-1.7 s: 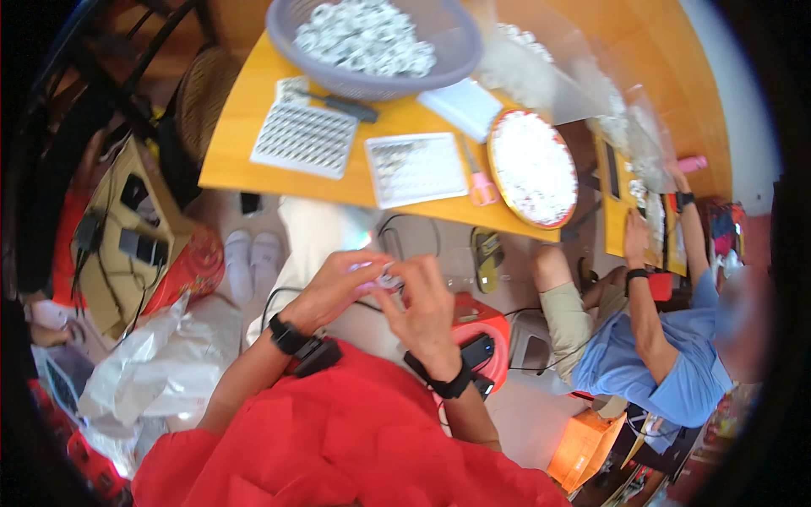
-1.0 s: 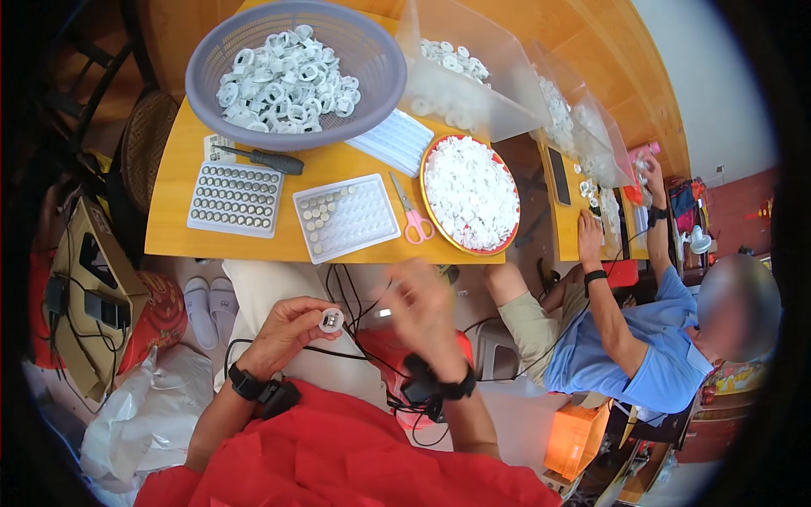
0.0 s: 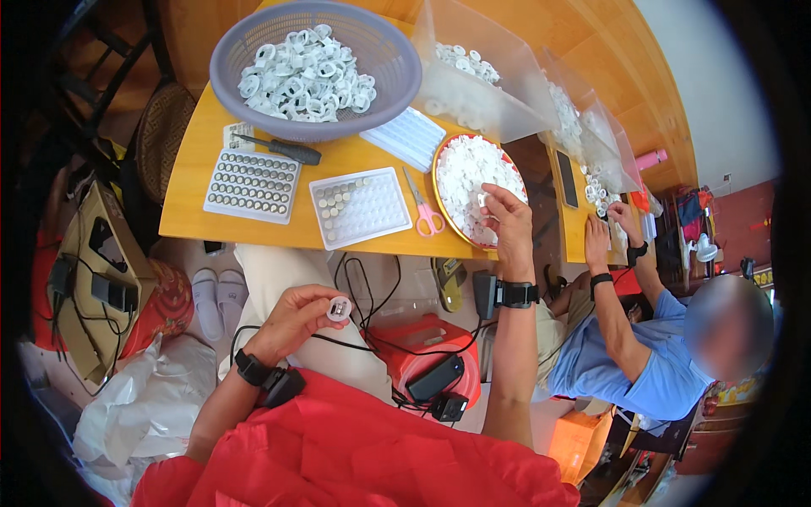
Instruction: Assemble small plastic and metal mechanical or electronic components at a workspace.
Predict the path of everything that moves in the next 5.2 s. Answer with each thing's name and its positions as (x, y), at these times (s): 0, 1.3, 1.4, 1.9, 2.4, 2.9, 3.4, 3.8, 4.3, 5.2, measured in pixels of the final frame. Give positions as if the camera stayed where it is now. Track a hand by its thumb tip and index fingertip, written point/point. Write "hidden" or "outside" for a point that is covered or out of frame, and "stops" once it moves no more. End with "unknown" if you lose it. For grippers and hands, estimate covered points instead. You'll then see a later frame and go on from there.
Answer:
small white plastic cover: (482, 200) (348, 308) (348, 307) (350, 309) (349, 308) (349, 308) (349, 310) (351, 312) hidden hidden
left hand: (327, 301)/(342, 300) (334, 299)/(350, 291) (336, 297)/(353, 289) (337, 299)/(354, 293) (336, 297)/(353, 291) (337, 299)/(354, 293) (338, 300)/(355, 294) (342, 303)/(357, 295) (346, 304)/(356, 295) (330, 302)/(333, 297)
right hand: (488, 199)/(485, 187) (355, 308)/(354, 302) (356, 305)/(355, 300) (357, 306)/(356, 302) (358, 303)/(357, 298) (357, 306)/(358, 303) (359, 308)/(360, 304) (362, 309)/(362, 305) (358, 304)/(361, 297) (335, 300)/(339, 295)

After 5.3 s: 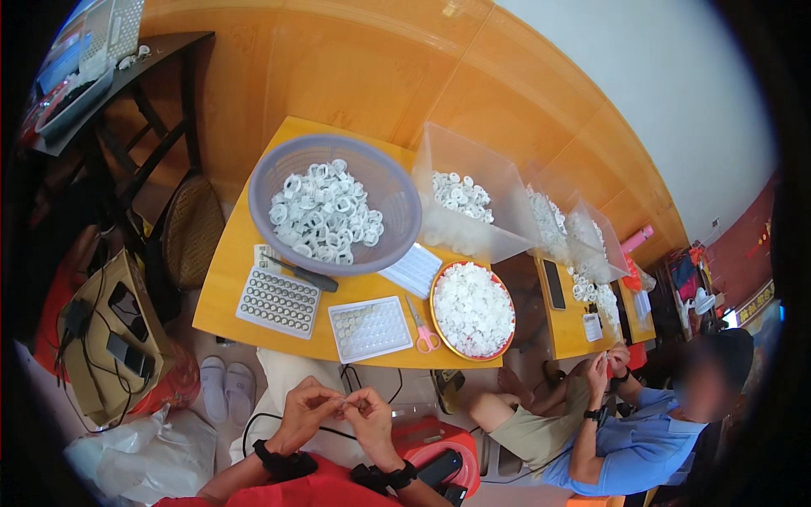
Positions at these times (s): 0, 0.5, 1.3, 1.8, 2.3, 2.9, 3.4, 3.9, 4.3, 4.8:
white plastic ring housing: hidden hidden hidden (361, 236) (352, 370) (344, 412) (345, 413) (332, 398) stops
left hand: (339, 404)/(343, 401) (343, 392)/(349, 390) (341, 392)/(350, 392) (340, 396)/(350, 397) (325, 383)/(342, 387) (335, 412)/(348, 400) (331, 406)/(347, 394) (318, 395)/(335, 386) (314, 392)/(334, 386) (321, 392)/(337, 384)
right hand: (341, 402)/(346, 401) (362, 398)/(361, 392) (361, 253)/(353, 243) (370, 230)/(368, 230) (359, 362)/(358, 358) (350, 416)/(353, 397) (346, 423)/(345, 401) (365, 349)/(368, 343) (352, 345)/(354, 341) (347, 403)/(347, 397)

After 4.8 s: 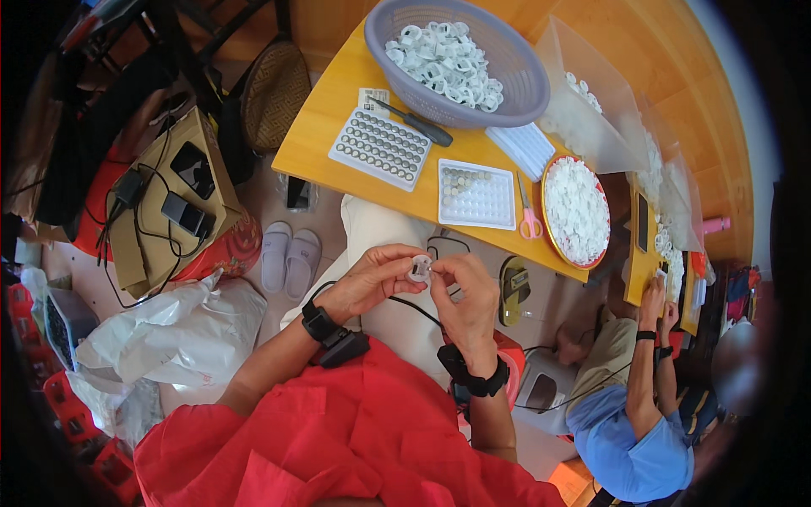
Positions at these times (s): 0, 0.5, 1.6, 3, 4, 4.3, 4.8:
white plastic ring housing: (419, 269) (422, 273) (417, 267) (421, 280) stops
left hand: (408, 260)/(427, 254) (414, 268)/(428, 259) (404, 257)/(424, 254) (416, 269)/(429, 264) (422, 277)/(435, 272) stops
right hand: (437, 276)/(440, 268) (432, 281)/(429, 272) (452, 197)/(454, 194) (432, 279)/(433, 277) (430, 283)/(438, 277) (429, 283)/(440, 275) (429, 277)/(441, 270)

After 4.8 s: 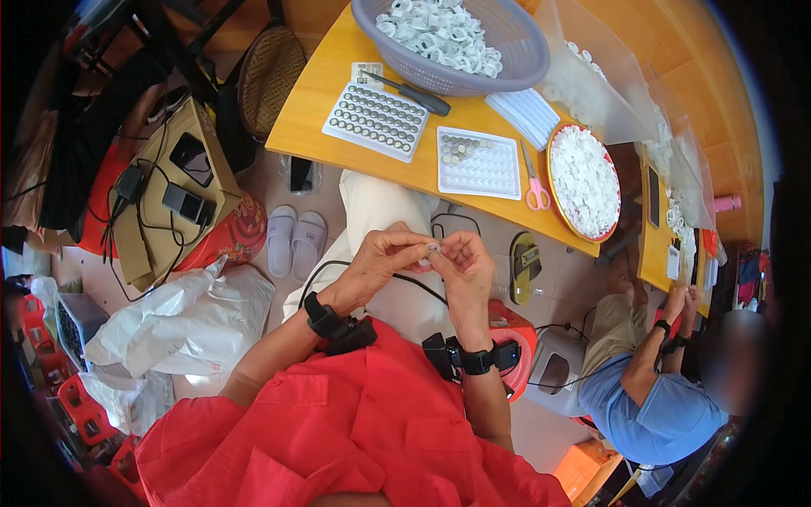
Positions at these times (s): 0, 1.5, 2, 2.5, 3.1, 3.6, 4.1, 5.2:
left hand: (425, 248)/(439, 244) (421, 256)/(432, 252) (422, 254)/(431, 252) (425, 259)/(431, 256) (424, 263)/(435, 252) (421, 261)/(432, 254) (421, 268)/(427, 262) (427, 278)/(443, 267)
right hand: (432, 252)/(444, 244) (430, 265)/(432, 249) (433, 262)/(434, 247) (428, 263)/(433, 249) (431, 262)/(441, 257) (431, 269)/(436, 261) (429, 271)/(436, 264) (442, 273)/(451, 266)

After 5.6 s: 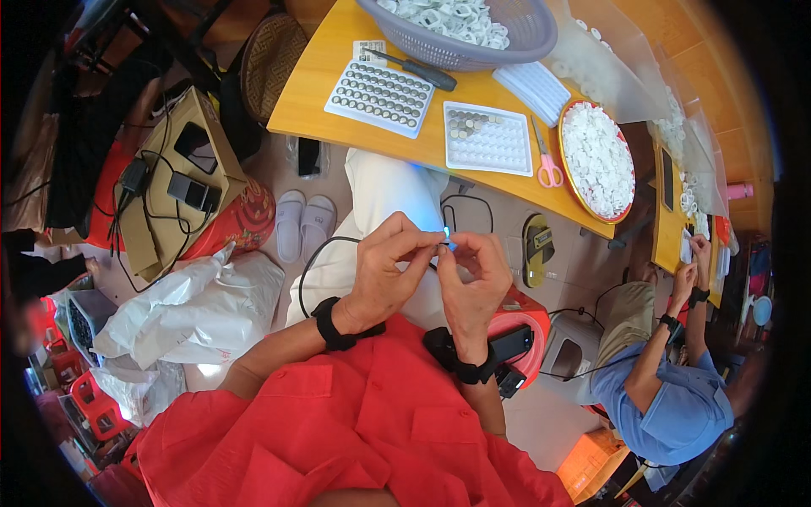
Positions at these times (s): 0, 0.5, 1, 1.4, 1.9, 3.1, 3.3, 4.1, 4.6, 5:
white plastic ring housing: (447, 243) (450, 247) (440, 245) (443, 245) (442, 246) (442, 252) (443, 253) (456, 288) (464, 272) (445, 267)
left hand: (429, 248)/(442, 235) (430, 262)/(449, 251) (429, 247)/(439, 235) (429, 249)/(440, 237) (431, 253)/(440, 239) (430, 253)/(441, 247) (431, 255)/(440, 248) (426, 289)/(439, 291) (438, 283)/(448, 275) (441, 270)/(452, 255)
right hand: (448, 249)/(457, 241) (449, 253)/(460, 252) (441, 250)/(451, 240) (447, 249)/(452, 242) (449, 252)/(455, 245) (444, 255)/(451, 252) (445, 254)/(456, 250) (440, 303)/(459, 308) (466, 287)/(482, 282) (455, 277)/(462, 269)

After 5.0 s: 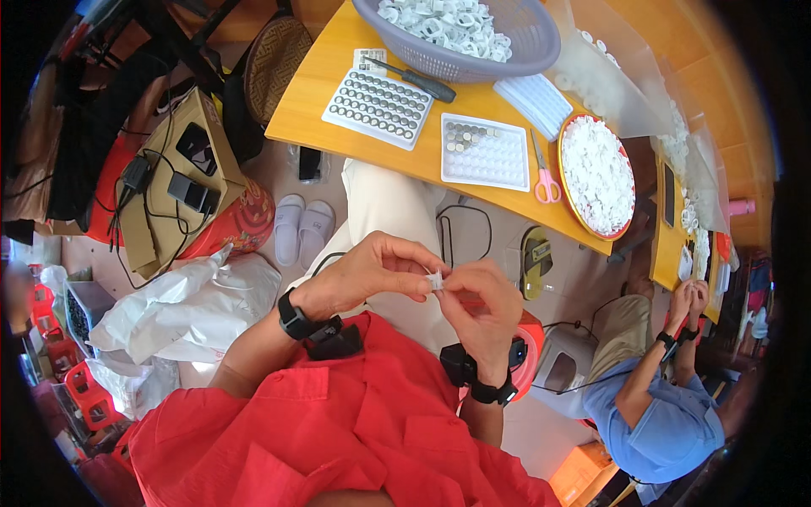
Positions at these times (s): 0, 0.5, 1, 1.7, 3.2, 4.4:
white plastic ring housing: (435, 281) (436, 266) (433, 267) (431, 263) (422, 262) (433, 243)
left hand: (430, 285)/(442, 269) (425, 264)/(439, 261) (423, 267)/(435, 262) (424, 262)/(434, 260) (416, 250)/(428, 251) (423, 234)/(441, 228)
right hand: (445, 292)/(451, 284) (438, 276)/(446, 260) (436, 278)/(440, 260) (435, 272)/(443, 258) (425, 272)/(443, 260) (597, 202)/(601, 197)

